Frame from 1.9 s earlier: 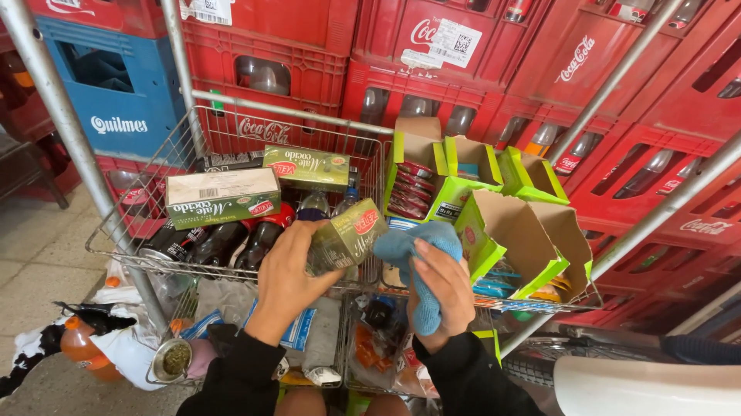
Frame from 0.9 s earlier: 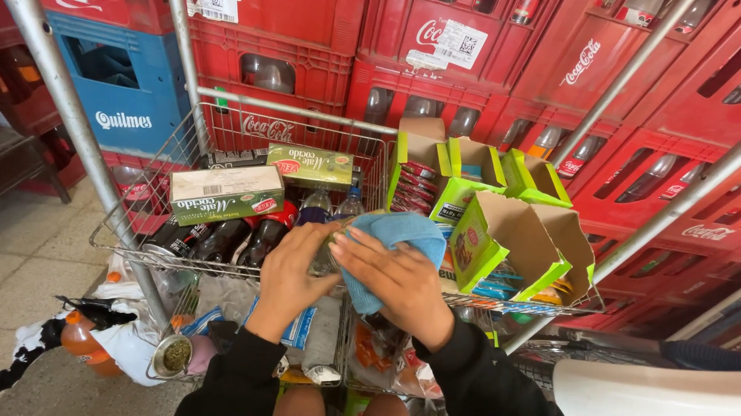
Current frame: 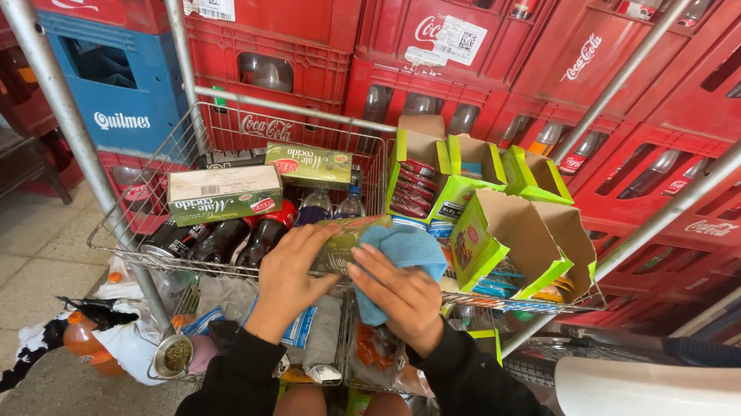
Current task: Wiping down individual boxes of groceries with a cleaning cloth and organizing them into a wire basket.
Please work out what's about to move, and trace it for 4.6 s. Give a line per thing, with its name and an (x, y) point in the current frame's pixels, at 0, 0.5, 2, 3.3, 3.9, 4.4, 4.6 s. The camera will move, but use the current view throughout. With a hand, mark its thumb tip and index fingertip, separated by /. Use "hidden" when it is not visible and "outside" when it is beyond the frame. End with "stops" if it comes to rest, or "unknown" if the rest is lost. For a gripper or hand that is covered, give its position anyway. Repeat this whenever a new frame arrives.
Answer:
green Mate cocido tea box: (345, 245) (348, 248) (296, 207) (334, 217) (341, 236) (326, 238) (336, 238)
blue cleaning cloth: (401, 260) (400, 244) (386, 251) (401, 249) (405, 250) (370, 246) (386, 233)
left hand: (335, 272)/(338, 230) (334, 271)/(337, 228) (295, 212)/(290, 198) (338, 251)/(340, 204) (347, 267)/(341, 225) (343, 262)/(334, 225) (340, 262)/(332, 221)
right hand: (365, 277)/(346, 270) (389, 242)/(374, 234) (359, 246)/(357, 212) (399, 202)/(381, 219) (382, 261)/(407, 261) (356, 253)/(344, 244) (374, 229)/(373, 216)

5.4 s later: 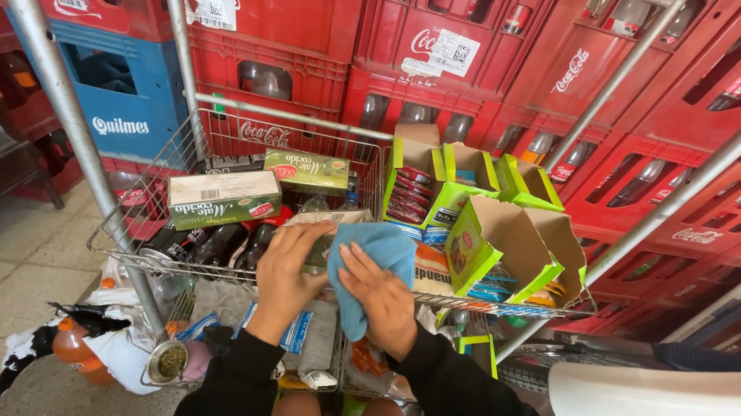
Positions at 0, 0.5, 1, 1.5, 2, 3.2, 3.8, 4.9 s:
green Mate cocido tea box: (328, 236) (333, 239) (325, 213) (351, 200) (413, 197) (431, 217) (407, 220) (437, 220)
blue cleaning cloth: (370, 263) (387, 236) (426, 254) (436, 258) (439, 254) (471, 258) (477, 229) (419, 240)
left hand: (337, 259)/(333, 227) (337, 263)/(328, 225) (328, 245)/(295, 207) (324, 209)/(301, 177) (381, 206)/(366, 171) (374, 204)/(374, 177) (373, 205)/(387, 194) (378, 203)/(394, 201)
right hand: (349, 288)/(339, 269) (380, 243)/(374, 231) (420, 223)/(422, 222) (427, 225)/(425, 213) (410, 246)/(435, 209) (439, 243)/(444, 200) (432, 226)/(433, 221) (400, 206)/(409, 202)

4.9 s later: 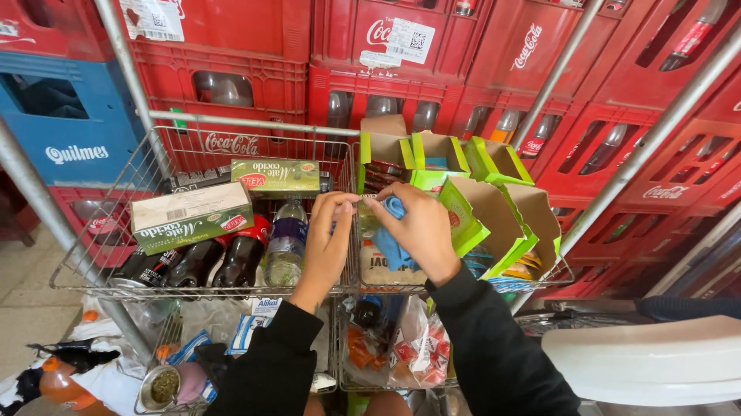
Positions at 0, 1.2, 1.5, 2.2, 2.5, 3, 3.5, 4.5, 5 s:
green Mate cocido tea box: (192, 216) (189, 215) (196, 213) (301, 237) (304, 241) (294, 228) (279, 224) stops
blue cleaning cloth: (391, 235) (371, 258) (369, 257) (369, 251) (369, 253) (373, 246) (314, 219) (312, 200) (306, 201)
left hand: (344, 203)/(361, 199) (174, 256)/(146, 192) (181, 240)/(156, 191) (283, 261)/(260, 217) (300, 305)/(258, 209) (277, 261)/(253, 227) (274, 253)/(251, 227) (273, 251)/(252, 227) (278, 246)/(250, 228)
right hand: (368, 203)/(377, 198) (349, 235)/(357, 235) (350, 238)/(357, 237) (348, 255)/(346, 194) (348, 254)/(347, 205) (354, 256)/(370, 192) (326, 234)/(300, 226) (304, 197)/(296, 170) (297, 225)/(284, 197)

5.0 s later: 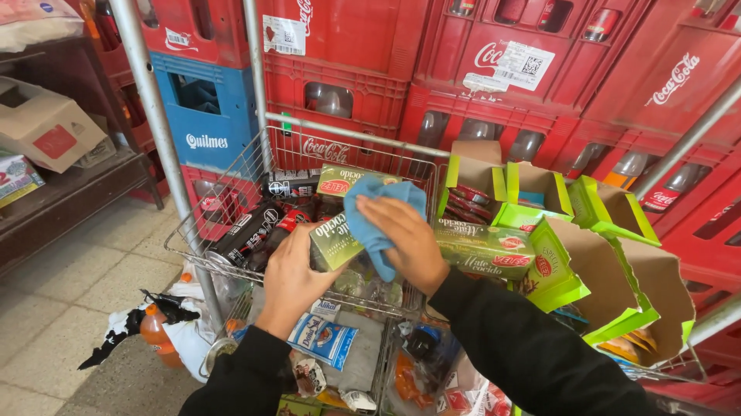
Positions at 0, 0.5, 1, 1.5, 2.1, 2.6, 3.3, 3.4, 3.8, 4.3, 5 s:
green Mate cocido tea box: (345, 237) (340, 242) (347, 233) (336, 241) (344, 232) (342, 211) (365, 219) (365, 220) (361, 231) (352, 236) (336, 244)
blue cleaning cloth: (380, 216) (353, 243) (392, 208) (360, 230) (389, 205) (420, 214) (431, 232) (432, 232) (427, 232) (417, 197) (373, 227)
left hand: (345, 255)/(322, 232) (336, 256)/(322, 237) (343, 256)/(320, 231) (343, 254)/(326, 234) (345, 256)/(318, 231) (341, 245)/(298, 223) (354, 291)/(299, 193) (358, 302)/(310, 196) (348, 275)/(328, 212) (344, 276)/(331, 226) (346, 272)/(323, 222)
right hand: (367, 238)/(359, 208) (351, 273)/(325, 269) (399, 211)/(390, 180) (350, 258)/(328, 245) (389, 211)/(370, 191) (416, 183)/(422, 147) (399, 198)/(394, 204) (397, 197)/(393, 206) (393, 199)/(397, 213) (415, 188)/(443, 159) (359, 250)/(337, 233)

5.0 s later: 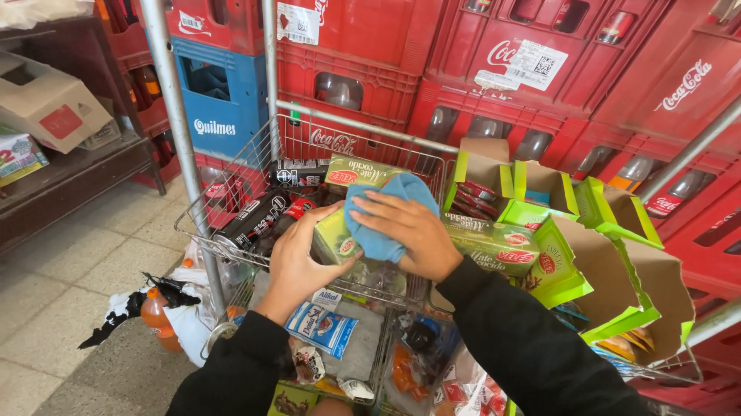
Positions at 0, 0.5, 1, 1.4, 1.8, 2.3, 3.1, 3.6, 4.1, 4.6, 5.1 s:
green Mate cocido tea box: (347, 231) (353, 221) (354, 212) (344, 229) (357, 221) (342, 229) (356, 224) (354, 211) (363, 218) (368, 219) (355, 214)
blue cleaning cloth: (388, 215) (403, 204) (359, 253) (378, 222) (401, 207) (367, 233) (402, 205) (431, 208) (431, 216) (431, 221) (437, 179)
left hand: (356, 259)/(336, 209) (355, 252)/(332, 209) (347, 249)/(336, 216) (353, 255)/(335, 215) (355, 255)/(335, 213) (351, 254)/(335, 216) (356, 257)/(335, 215) (342, 242)/(317, 203) (336, 246)/(315, 189) (349, 268)/(330, 191) (349, 249)/(332, 206)
right hand: (373, 237)/(352, 218) (406, 213)/(389, 179) (351, 273)/(326, 267) (373, 236)/(351, 224) (409, 205)/(399, 176) (356, 259)/(335, 242) (406, 205)/(392, 180) (403, 203)/(409, 165) (408, 206)/(404, 186) (407, 195)/(400, 199) (451, 176)/(464, 140)

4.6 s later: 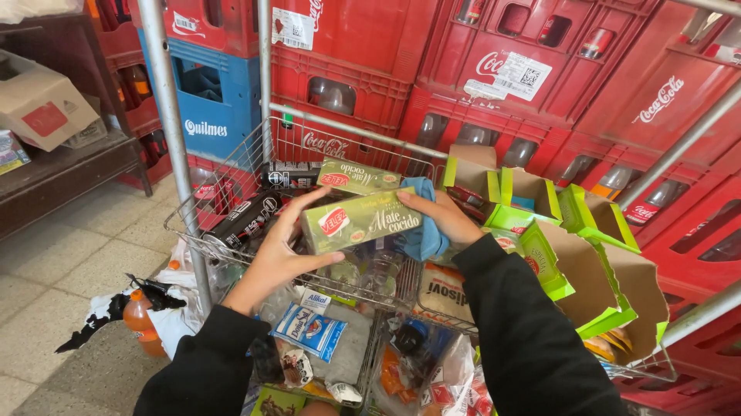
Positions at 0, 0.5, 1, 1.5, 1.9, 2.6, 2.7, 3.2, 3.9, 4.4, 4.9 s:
green Mate cocido tea box: (361, 220) (348, 214) (332, 230) (334, 225) (338, 220) (336, 223) (331, 225) (338, 222) (326, 226) (328, 228) (349, 210)
blue cleaning cloth: (423, 223) (428, 182) (351, 236) (369, 202) (384, 202) (347, 237) (348, 230) (387, 201) (349, 231) (365, 210) (419, 200)
left hand: (342, 267)/(324, 192) (342, 249)/(326, 206) (334, 250)/(331, 216) (342, 251)/(327, 210) (340, 249)/(323, 210) (342, 249)/(326, 217) (337, 250)/(323, 216) (343, 250)/(323, 212) (341, 248)/(326, 216) (345, 249)/(326, 211) (338, 243)/(312, 214)
right hand: (399, 197)/(393, 201) (441, 179)/(454, 145) (345, 264)/(327, 253) (373, 218)/(363, 201) (387, 211)/(385, 189) (349, 263)/(330, 257) (352, 254)/(331, 248) (389, 207)/(382, 187) (350, 261)/(334, 248) (368, 229)/(357, 213) (433, 174)/(437, 151)

